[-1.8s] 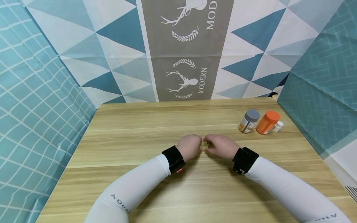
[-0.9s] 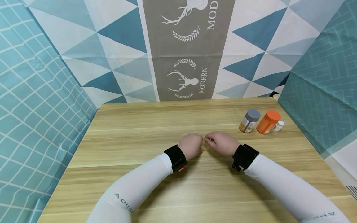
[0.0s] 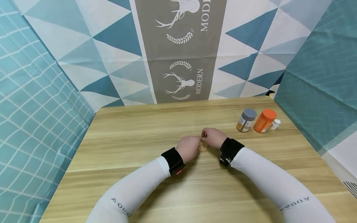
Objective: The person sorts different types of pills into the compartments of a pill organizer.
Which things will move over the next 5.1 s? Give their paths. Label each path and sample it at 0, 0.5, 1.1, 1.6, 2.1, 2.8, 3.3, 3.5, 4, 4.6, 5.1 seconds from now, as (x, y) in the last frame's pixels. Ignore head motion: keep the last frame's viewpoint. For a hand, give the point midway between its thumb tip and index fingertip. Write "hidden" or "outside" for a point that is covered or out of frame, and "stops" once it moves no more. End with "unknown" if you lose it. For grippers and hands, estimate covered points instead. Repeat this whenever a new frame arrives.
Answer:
small white pill bottle: (274, 125) (274, 125) (274, 125) (274, 126) (279, 107) (193, 136) (193, 138) stops
small white bottle cap: (277, 121) (277, 121) (277, 121) (275, 116) (272, 108) (195, 133) (195, 134) (196, 135) (196, 136) (196, 136) (210, 130)
left hand: (194, 149) (195, 150) (194, 145) (191, 146) (197, 141) (194, 142) stops
right hand: (199, 139) (227, 124) (278, 119) (278, 121) (280, 107) (190, 136) (191, 133) (191, 136) (192, 138) (191, 138) (207, 133)

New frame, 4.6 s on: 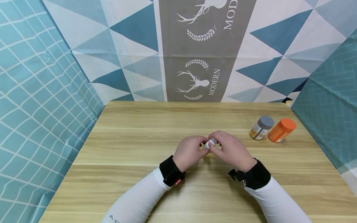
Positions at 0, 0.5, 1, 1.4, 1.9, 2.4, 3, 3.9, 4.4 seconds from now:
small white pill bottle: (209, 145) (208, 144) (208, 144) (208, 144) (208, 141) (208, 141) (221, 144) (219, 151) (218, 149)
small white bottle cap: (213, 141) (227, 136) (223, 142) (224, 143) hidden hidden hidden hidden hidden
left hand: (207, 148) (207, 147) (207, 146) (207, 146) (207, 144) (206, 144) (204, 149) (203, 155) (204, 152)
right hand: (206, 143) (222, 138) (222, 144) (222, 143) (210, 139) (203, 141) (216, 144) (214, 152) (213, 152)

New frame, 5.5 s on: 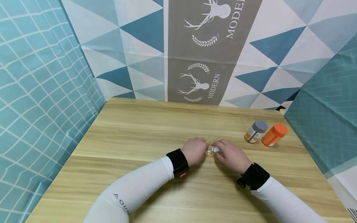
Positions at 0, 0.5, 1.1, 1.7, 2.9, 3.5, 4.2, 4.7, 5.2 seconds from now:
small white pill bottle: (216, 149) (219, 148) (211, 147) (206, 143) (206, 143) (206, 145) stops
small white bottle cap: hidden hidden hidden (220, 144) (209, 137) (209, 141) (209, 143) stops
right hand: (211, 151) (214, 149) (210, 146) (215, 146) (207, 141) (204, 143) (206, 144) (208, 143) (206, 147)

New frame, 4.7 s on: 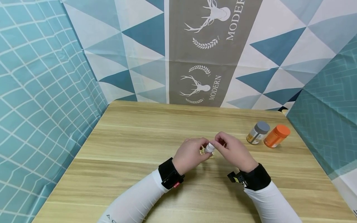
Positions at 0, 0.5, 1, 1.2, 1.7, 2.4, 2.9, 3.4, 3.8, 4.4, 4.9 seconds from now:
small white pill bottle: (209, 149) (209, 149) (209, 148) (209, 148) (208, 149) (269, 157) (287, 143) stops
small white bottle cap: (211, 146) (212, 145) (211, 145) (211, 144) (211, 145) (272, 153) (291, 140) stops
left hand: (208, 152) (208, 152) (208, 152) (208, 152) (207, 152) (190, 149) (192, 151) (193, 152) (199, 152) (204, 156) (205, 156)
right hand: (210, 145) (208, 148) (206, 148) (205, 148) (205, 150) (268, 154) (289, 141) (289, 141) (285, 151) (218, 145) (210, 144)

